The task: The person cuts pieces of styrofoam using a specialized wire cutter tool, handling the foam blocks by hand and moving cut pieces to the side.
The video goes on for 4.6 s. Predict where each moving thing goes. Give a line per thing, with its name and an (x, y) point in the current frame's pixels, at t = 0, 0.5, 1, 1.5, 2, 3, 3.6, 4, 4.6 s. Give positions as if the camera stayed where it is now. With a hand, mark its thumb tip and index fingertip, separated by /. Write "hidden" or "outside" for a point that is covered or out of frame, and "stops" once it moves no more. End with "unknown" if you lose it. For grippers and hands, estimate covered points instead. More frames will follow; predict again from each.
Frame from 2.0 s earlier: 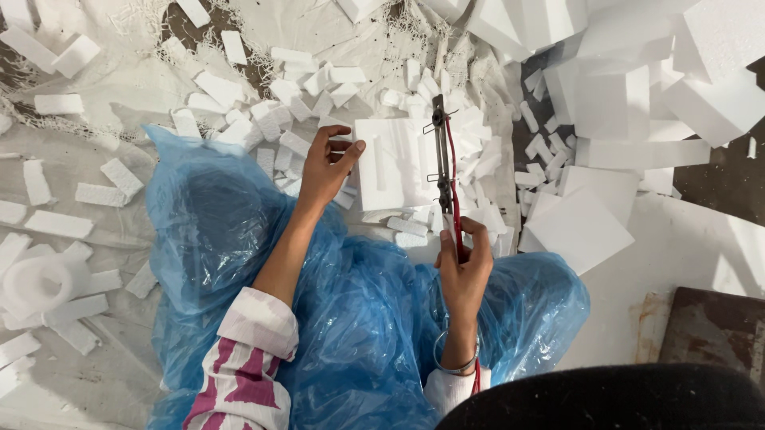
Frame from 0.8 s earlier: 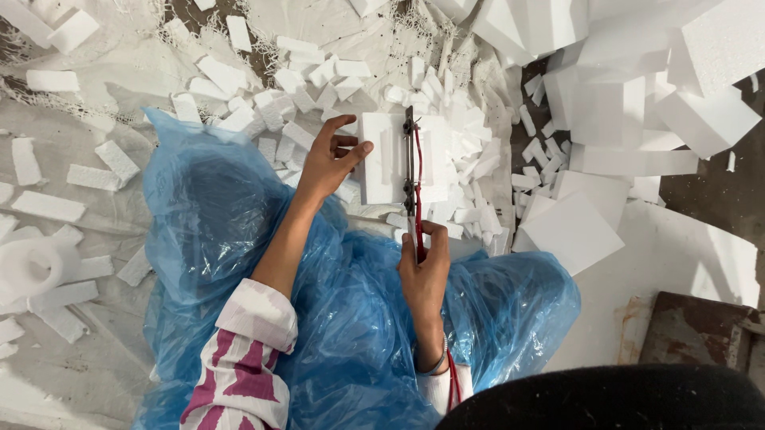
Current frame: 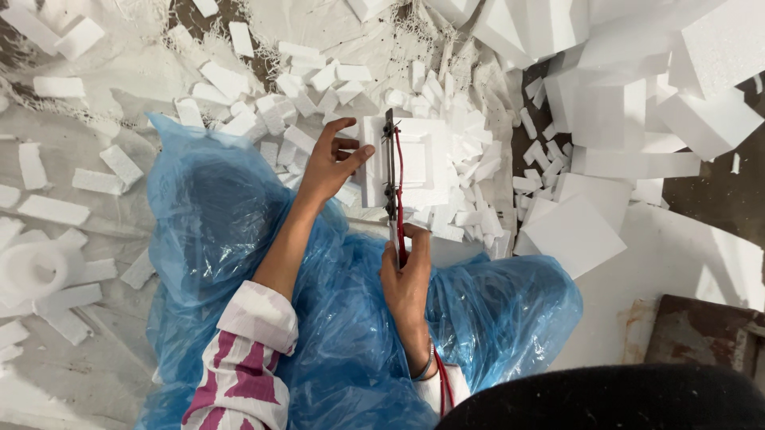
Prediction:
wire cutter tool with red cable: (393, 185) (504, 189) (515, 200) (502, 191) (502, 189) (476, 174) (459, 176) (449, 178) (425, 175)
square styrofoam block: (404, 161) (392, 165) hidden hidden hidden hidden outside stops
square styrofoam block: (573, 236) (573, 236) (573, 236) (573, 236) (610, 262) (413, 151) (415, 149) stops
left hand: (372, 148)/(354, 122) (367, 158)/(355, 123) (329, 236)/(330, 200) (607, 256)/(663, 219) (597, 264)/(627, 235) (387, 158)/(366, 152) (391, 157)/(368, 148) (389, 158)/(369, 137) (389, 158)/(370, 138)
right hand: (390, 243)/(401, 232) (479, 232)/(488, 226) (492, 233)/(496, 233) (474, 239)/(476, 226) (480, 223)/(486, 225) (463, 231)/(474, 220) (449, 232)/(460, 220) (438, 230)/(449, 219) (413, 227)/(423, 217)

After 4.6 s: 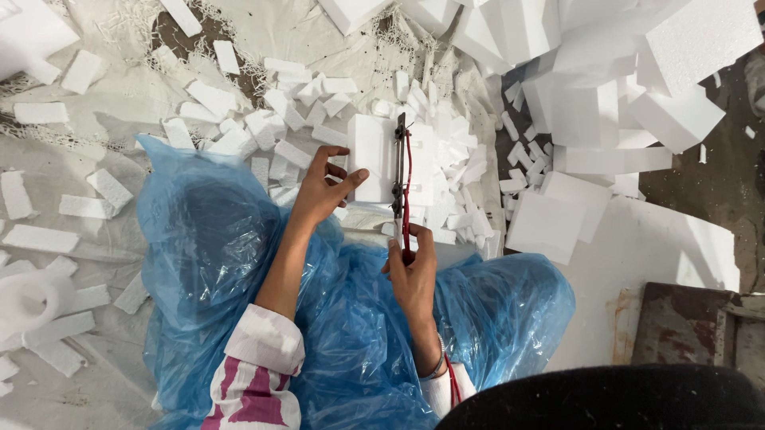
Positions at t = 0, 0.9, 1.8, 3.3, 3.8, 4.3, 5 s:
wire cutter tool with red cable: (402, 189) (393, 185) (492, 186) (396, 177) (375, 180) (406, 175) (500, 179)
square styrofoam block: (396, 161) (391, 161) (378, 153) (377, 156) (376, 155) (374, 155) hidden
left hand: (366, 173)/(346, 154) (363, 173)/(343, 154) (341, 148)/(322, 118) (345, 150)/(321, 123) (343, 150)/(321, 123) (344, 150)/(323, 122) outside
right hand: (393, 240)/(403, 229) (390, 246)/(397, 236) (475, 225)/(484, 224) (405, 226)/(415, 219) (388, 231)/(399, 224) (409, 232)/(418, 225) (471, 216)/(475, 216)

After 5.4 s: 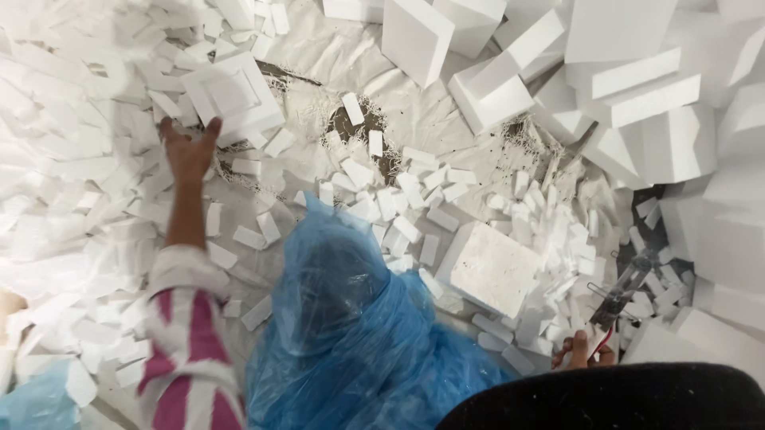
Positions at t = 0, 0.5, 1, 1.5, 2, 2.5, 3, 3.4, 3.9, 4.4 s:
wire cutter tool with red cable: (617, 301) (603, 298) (635, 326) (642, 328) (611, 310) (618, 307) (638, 310) (618, 314) (559, 307) (543, 297)
square styrofoam block: (233, 98) (265, 74) (340, 178) hidden hidden hidden hidden hidden hidden hidden
square styrofoam block: (669, 346) (669, 346) (669, 346) (669, 346) (669, 346) outside (523, 267) (507, 270) (512, 264) (512, 262)
left hand: (215, 122)/(166, 121) (265, 105)/(227, 99) (262, 115)/(247, 106) (440, 223)/(442, 207) outside outside/(731, 425) (512, 256)/(492, 257) (488, 258)/(470, 245) (492, 259)/(477, 231) (492, 256)/(476, 230)
right hand: (580, 330)/(587, 341) (571, 327)/(577, 337) (597, 351)/(598, 359) (611, 357)/(613, 364) (587, 347)/(596, 353) (590, 342)/(592, 346) (602, 343)/(602, 348) (587, 345)/(588, 352) (539, 360)/(550, 354) (524, 351)/(537, 344)

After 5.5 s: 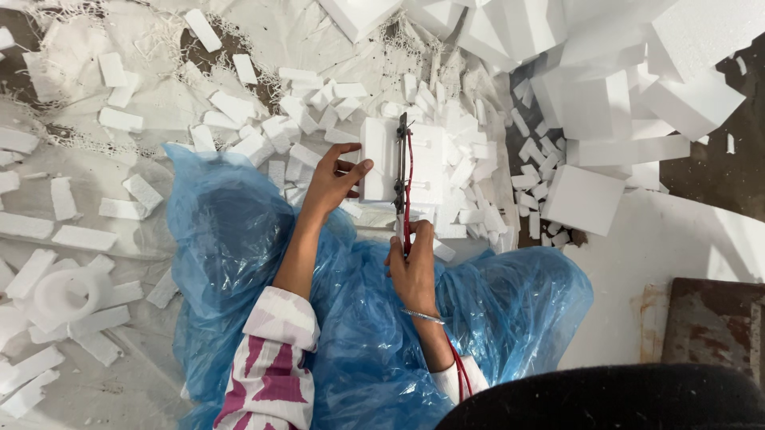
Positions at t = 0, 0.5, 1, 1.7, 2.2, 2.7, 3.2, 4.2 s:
wire cutter tool with red cable: (403, 188) (397, 188) (491, 177) (496, 173) (499, 172) (494, 190) (445, 173) (422, 176)
square styrofoam block: (403, 161) (406, 164) (401, 169) (419, 163) (409, 161) (406, 166) (389, 158) (385, 156)
left hand: (371, 162)/(358, 147) (373, 164)/(358, 152) (368, 158)/(357, 144) (415, 182)/(415, 163) (351, 125)/(335, 109) (362, 168)/(351, 141) (350, 148)/(329, 126) (354, 150)/(337, 136)
right hand: (395, 237)/(405, 232) (391, 237)/(401, 233) (467, 219)/(477, 216) (475, 207)/(479, 211) (475, 208)/(478, 213) (474, 225)/(478, 229) (445, 228)/(453, 223) (428, 221)/(438, 214)

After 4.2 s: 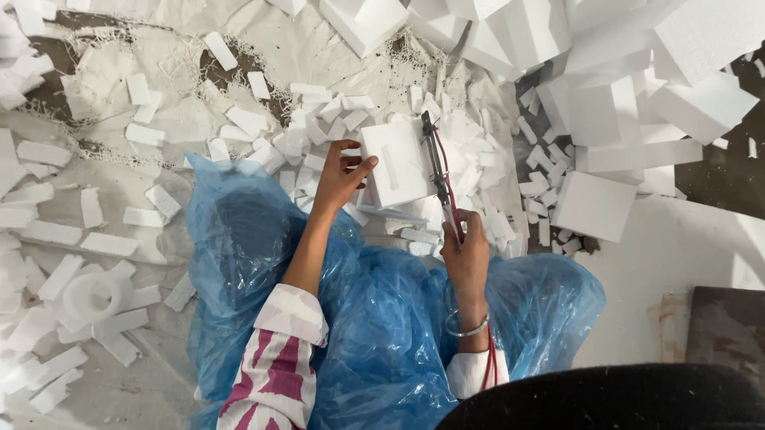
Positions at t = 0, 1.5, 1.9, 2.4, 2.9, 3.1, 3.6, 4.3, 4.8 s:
wire cutter tool with red cable: (439, 179) (467, 173) (525, 201) (543, 173) (546, 177) (538, 174) (487, 169) (449, 167) (433, 173)
square styrofoam block: (403, 161) (401, 162) (316, 197) hidden hidden hidden hidden hidden hidden
square styrofoam block: outside outside outside outside outside (456, 53) (403, 138) (402, 150) (399, 150)
left hand: (373, 157)/(356, 144) (372, 161)/(346, 134) (291, 197)/(302, 149) (255, 60)/(245, 35) outside (364, 69)/(348, 61) (371, 169)/(359, 170) (379, 176)/(355, 149) (377, 175)/(353, 150)
right hand: (445, 222)/(455, 216) (459, 229)/(467, 225) (507, 232)/(513, 234) (523, 210)/(525, 216) (526, 208)/(525, 216) (520, 203)/(520, 212) (478, 212)/(483, 212) (447, 212)/(456, 206) (435, 215)/(444, 210)

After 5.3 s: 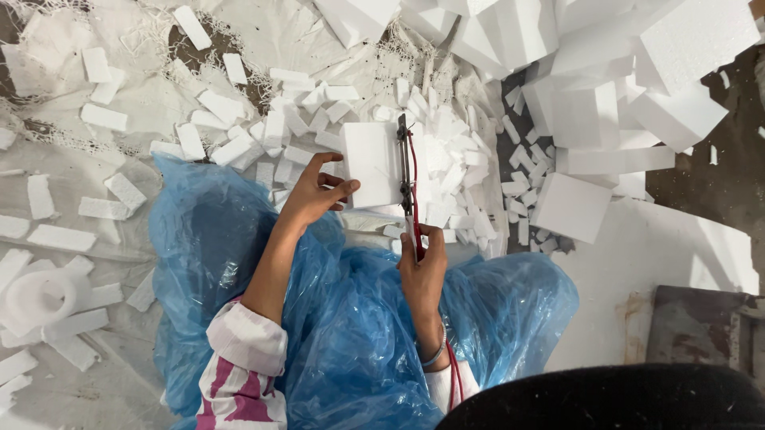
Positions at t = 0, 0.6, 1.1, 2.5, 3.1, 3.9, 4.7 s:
wire cutter tool with red cable: (408, 188) (384, 186) (382, 185) (490, 189) (485, 190) (418, 184) (390, 188)
square styrofoam block: (387, 164) (385, 163) (385, 159) (390, 177) (377, 179) (372, 170) (376, 166)
left hand: (357, 183)/(339, 159) (357, 183)/(337, 158) (358, 180)/(335, 154) (368, 145)/(370, 131) (341, 149)/(328, 135) (345, 152)/(335, 133) (345, 155)/(325, 132)
right hand: (404, 234)/(414, 233) (384, 240)/(395, 233) (382, 239)/(392, 231) (472, 221)/(476, 226) (468, 224)/(472, 228) (425, 232)/(435, 228) (395, 238)/(406, 231)

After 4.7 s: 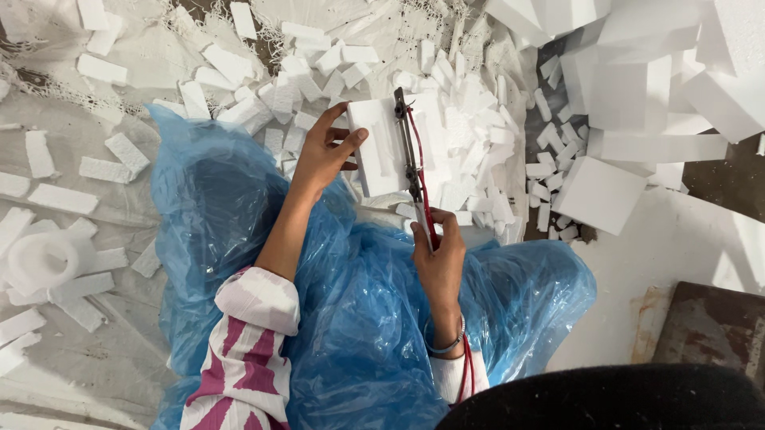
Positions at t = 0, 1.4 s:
wire cutter tool with red cable: (412, 170) (556, 170)
square styrofoam block: (398, 145) (364, 174)
left hand: (365, 131)/(345, 105) (335, 141)/(334, 107)
right hand: (414, 224)/(427, 217) (534, 211)/(538, 216)

